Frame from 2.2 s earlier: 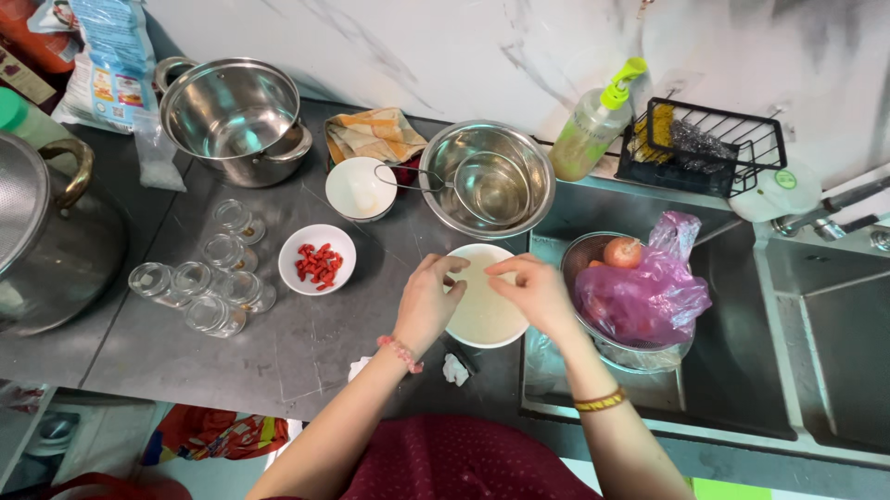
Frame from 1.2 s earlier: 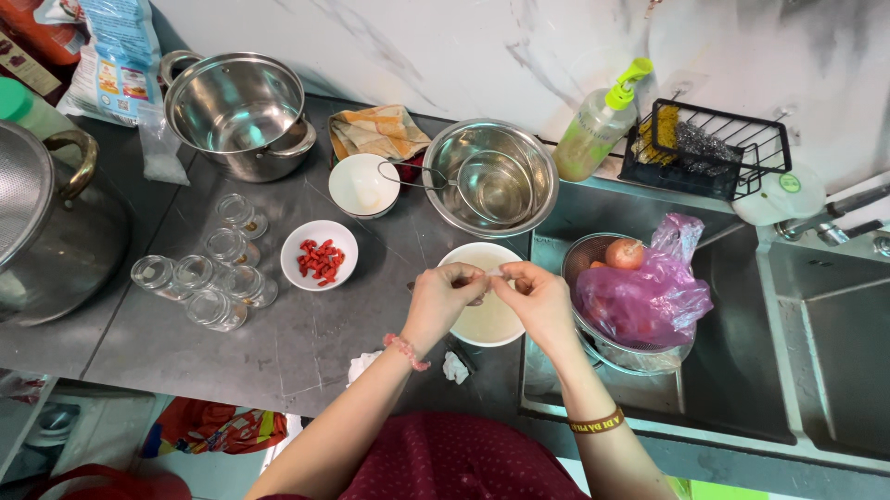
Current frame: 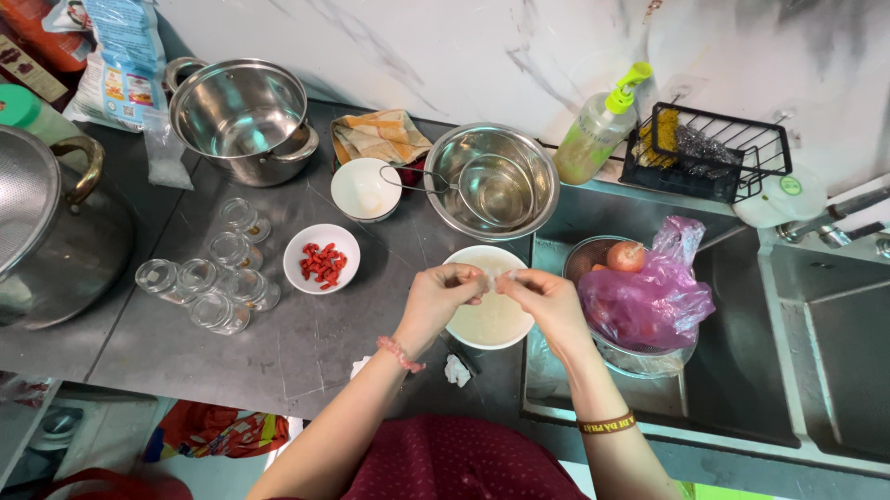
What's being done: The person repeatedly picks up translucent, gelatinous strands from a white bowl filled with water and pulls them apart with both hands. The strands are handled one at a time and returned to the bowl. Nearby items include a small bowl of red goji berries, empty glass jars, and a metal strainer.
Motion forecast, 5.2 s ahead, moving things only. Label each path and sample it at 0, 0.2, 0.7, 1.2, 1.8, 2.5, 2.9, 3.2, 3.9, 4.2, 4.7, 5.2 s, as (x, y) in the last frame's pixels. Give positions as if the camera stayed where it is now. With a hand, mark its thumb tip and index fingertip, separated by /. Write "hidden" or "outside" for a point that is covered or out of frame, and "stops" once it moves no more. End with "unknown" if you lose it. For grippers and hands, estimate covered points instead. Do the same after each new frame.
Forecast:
translucent gelatinous strands: (492, 279) (494, 283) (494, 282) (499, 280) (501, 277) (493, 278) (494, 284) (494, 283) (486, 291) (478, 294) (489, 294) (490, 289)
left hand: (488, 287)/(487, 278) (490, 292)/(490, 284) (490, 295)/(489, 286) (494, 286)/(492, 278) (477, 282)/(482, 276) (485, 285)/(486, 276) (486, 289)/(484, 287) (490, 289)/(486, 288) (479, 295)/(481, 287) (468, 305)/(471, 288) (480, 302)/(479, 306) (479, 284)/(486, 276)
right hand: (498, 279)/(500, 273) (491, 286)/(497, 278) (494, 283)/(497, 280) (499, 287)/(502, 281) (514, 285)/(516, 278) (495, 280)/(498, 274) (499, 287)/(499, 286) (499, 285)/(499, 287) (486, 318)/(488, 295) (484, 299)/(486, 291) (498, 305)/(496, 285) (496, 290)/(493, 282)

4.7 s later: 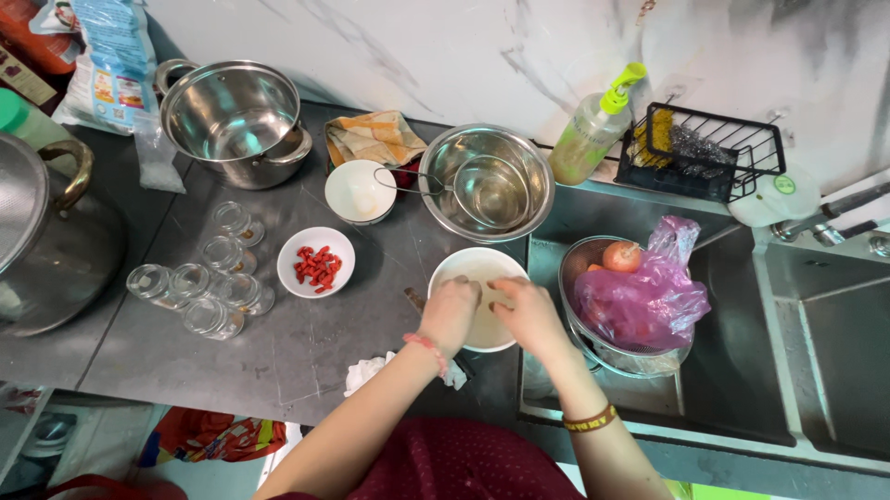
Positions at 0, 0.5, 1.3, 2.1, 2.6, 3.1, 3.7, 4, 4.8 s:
left hand: (475, 302)/(474, 306) (473, 284)/(480, 276) (480, 294)/(478, 281) (474, 304)/(481, 297) (460, 299)/(462, 291) (478, 308)/(477, 279) (494, 303)/(481, 282) (478, 293)/(472, 283) (488, 299)/(477, 285)
right hand: (492, 305)/(491, 285) (490, 291)/(487, 282) (501, 270)/(491, 270) (502, 300)/(490, 288) (482, 303)/(473, 276) (504, 272)/(494, 279) (504, 293)/(498, 277) (501, 290)/(503, 276) (490, 289)/(495, 270)

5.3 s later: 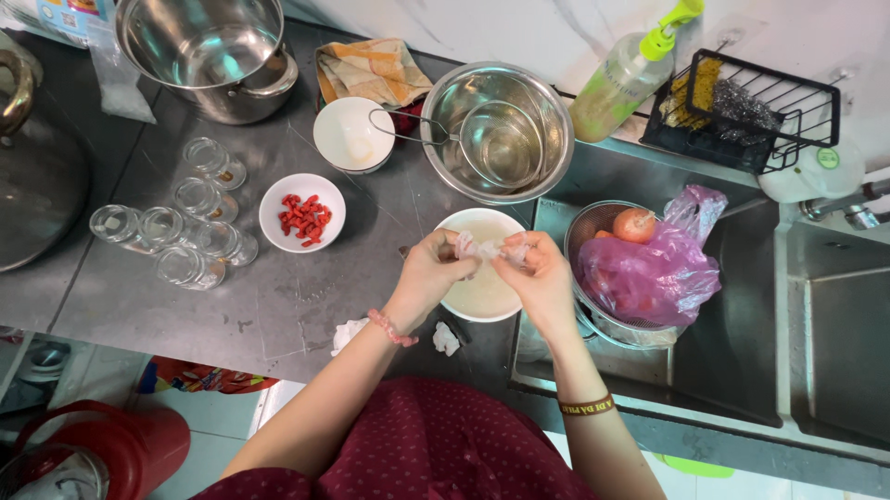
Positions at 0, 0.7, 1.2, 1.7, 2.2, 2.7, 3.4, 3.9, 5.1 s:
translucent gelatinous strands: (488, 250) (484, 250) (479, 262) (475, 266) (460, 266) (463, 271) (460, 266) (482, 253) (489, 252)
left hand: (476, 269)/(472, 252) (476, 264)/(467, 247) (467, 262)/(471, 264) (468, 256)/(465, 255) (445, 265)/(447, 257) (454, 260)/(459, 254) (454, 257)/(459, 249) (468, 265)/(469, 255) (483, 256)/(481, 252)
right hand: (493, 260)/(508, 241) (497, 251)/(516, 240) (483, 275)/(485, 252) (475, 305)/(473, 288) (479, 275)/(479, 263) (470, 292)/(468, 282) (453, 295)/(456, 277) (485, 265)/(475, 247) (487, 262)/(488, 253)

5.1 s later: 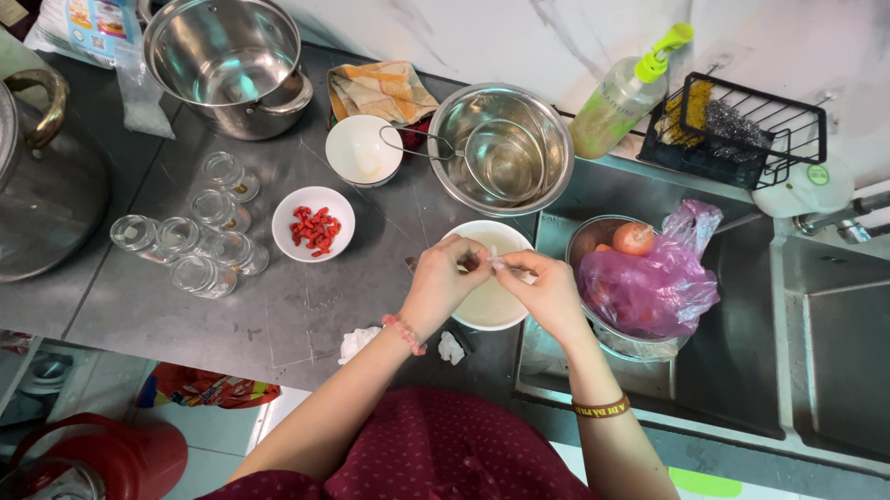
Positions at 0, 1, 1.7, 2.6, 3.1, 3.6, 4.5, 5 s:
left hand: (487, 265)/(486, 261) (491, 278)/(487, 265) (500, 275)/(495, 261) (494, 277)/(492, 257) (494, 271)/(488, 263) (477, 274)/(474, 262) (476, 280)/(477, 265) (488, 275)/(484, 269)
right hand: (492, 270)/(493, 262) (490, 275)/(497, 267) (499, 265)/(501, 258) (500, 263)/(500, 257) (501, 271)/(496, 267) (512, 259)/(506, 256) (494, 287)/(497, 267) (494, 273)/(501, 256)

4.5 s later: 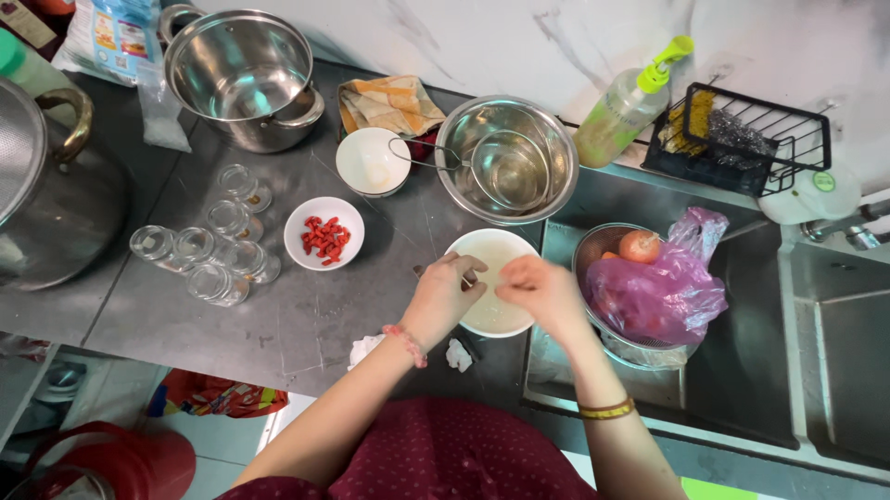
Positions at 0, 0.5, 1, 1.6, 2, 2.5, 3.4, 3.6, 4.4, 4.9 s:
translucent gelatinous strands: (489, 282) (496, 267) (500, 271) (502, 270) (502, 271) (505, 271) (498, 272) (500, 274) (492, 263) (492, 272)
left hand: (481, 286)/(482, 272) (494, 282)/(490, 276) (496, 284)/(495, 273) (488, 284)/(484, 273) (494, 284)/(492, 276) (489, 284)/(484, 277) (486, 285)/(487, 262) (489, 280)/(494, 259) (499, 279)/(502, 253) (493, 259)/(496, 254)
right hand: (499, 293)/(502, 273) (499, 279)/(506, 263) (495, 279)/(516, 268) (504, 274)/(529, 261) (497, 274)/(536, 266) (512, 271)/(525, 258) (511, 284)/(512, 265) (517, 274)/(514, 258) (499, 268)/(504, 259) (511, 275)/(514, 261)

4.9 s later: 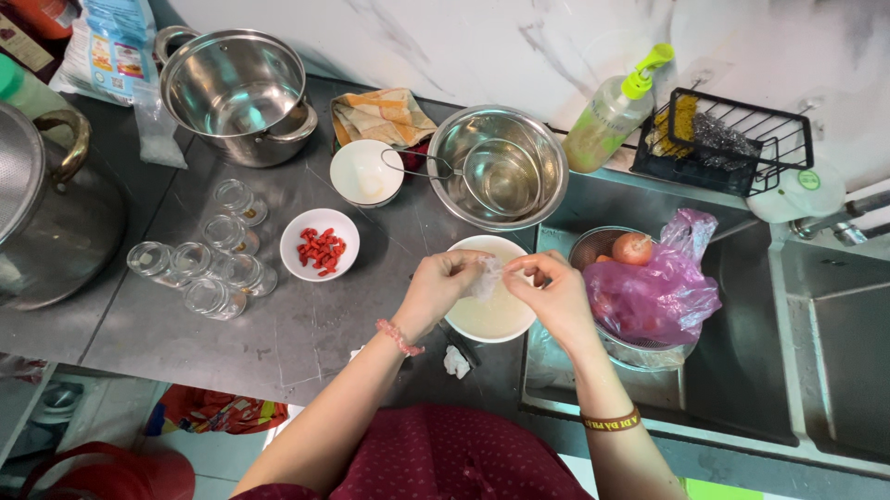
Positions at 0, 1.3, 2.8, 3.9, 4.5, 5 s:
translucent gelatinous strands: (487, 278) (494, 285) (500, 280) (502, 272) (494, 276) (505, 268)
left hand: (487, 265)/(490, 260) (482, 305)/(489, 284) (484, 293)/(490, 292) (487, 288)/(483, 271) (470, 278)/(470, 271) (486, 276)/(480, 271)

